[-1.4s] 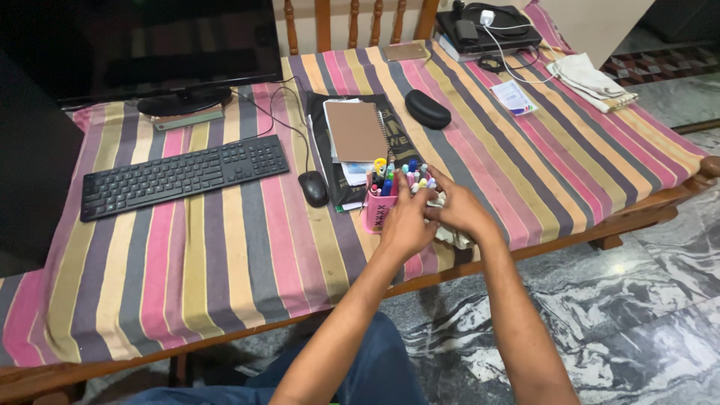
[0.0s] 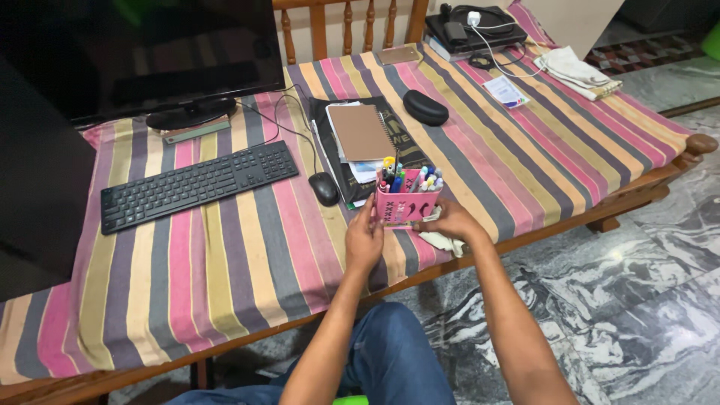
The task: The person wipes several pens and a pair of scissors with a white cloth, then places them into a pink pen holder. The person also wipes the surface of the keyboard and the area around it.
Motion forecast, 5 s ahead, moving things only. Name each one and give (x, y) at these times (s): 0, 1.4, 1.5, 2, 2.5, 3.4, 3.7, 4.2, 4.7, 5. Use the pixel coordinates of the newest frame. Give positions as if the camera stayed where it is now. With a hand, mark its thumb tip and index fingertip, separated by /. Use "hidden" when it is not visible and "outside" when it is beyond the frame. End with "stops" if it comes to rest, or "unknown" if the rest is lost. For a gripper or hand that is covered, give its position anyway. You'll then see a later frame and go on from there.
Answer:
pink pen holder with pens: (407, 202) (414, 204) (422, 201) (492, 148) (483, 151) stops
white wiping cloth: (443, 239) (444, 240) (451, 241) (482, 200) (472, 199) (377, 292) (353, 301) (414, 214) (409, 223) (259, 321)
left hand: (381, 221)/(372, 194) (386, 225)/(377, 200) (386, 225)/(377, 200) (385, 222)/(380, 205) (387, 223)/(382, 210) (372, 286)/(374, 275) (336, 285)/(338, 277) (330, 257)/(327, 252) (280, 273)/(276, 264) (190, 274)/(181, 268)
right hand: (417, 229)/(422, 204) (420, 225)/(430, 197) (426, 223)/(440, 193) (477, 172)/(507, 163) (460, 178)/(499, 170) (379, 270)/(381, 260) (352, 296)/(346, 286) (418, 224)/(403, 210) (431, 231)/(414, 215) (287, 320)/(257, 305)

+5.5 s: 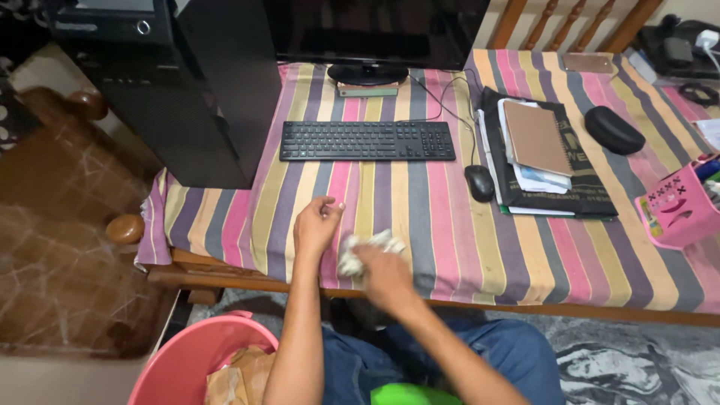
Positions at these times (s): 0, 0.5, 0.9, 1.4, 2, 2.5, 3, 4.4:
white wiping cloth: (366, 251) (429, 150) (435, 158) (447, 177) (445, 183) (438, 177) (439, 182) (336, 89)
black keyboard: (367, 141) (361, 130) (366, 138) (370, 168) (370, 165) (367, 159) (375, 159) (378, 151)
left hand: (342, 208)/(332, 202) (311, 147)/(285, 137) (288, 140)/(278, 135) (278, 185)/(272, 172) (292, 186)/(280, 174) (293, 181)/(278, 169) (287, 175)/(277, 161) (301, 160)/(284, 154)
right hand: (376, 265)/(361, 246) (438, 139)/(447, 139) (442, 147)/(452, 147) (455, 170)/(464, 165) (452, 177)/(460, 168) (446, 172)/(454, 164) (437, 183)/(448, 171) (349, 85)/(338, 72)

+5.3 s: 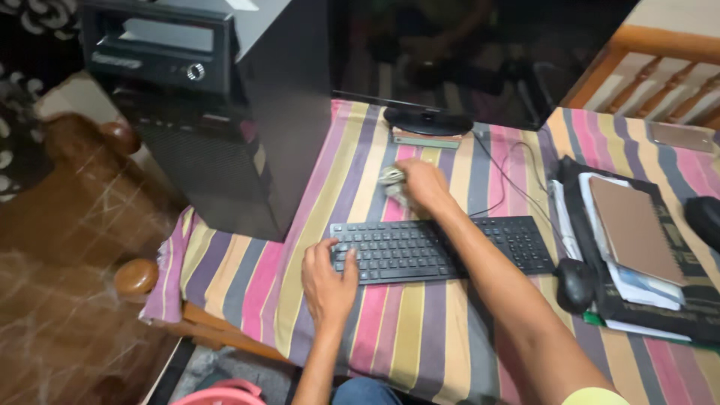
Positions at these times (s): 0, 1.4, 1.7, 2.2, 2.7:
white wiping cloth: (395, 185) (334, 208) (371, 173) (297, 319) (365, 228)
black keyboard: (441, 250) (445, 264) stops
left hand: (352, 256)/(334, 243) (319, 272)/(296, 245) (318, 273)/(290, 243) (261, 315)/(237, 294) (358, 319)/(298, 292)
right hand: (399, 191)/(389, 177) (339, 201)/(328, 190) (347, 169)/(352, 170) (287, 308)/(275, 299) (371, 215)/(376, 206)

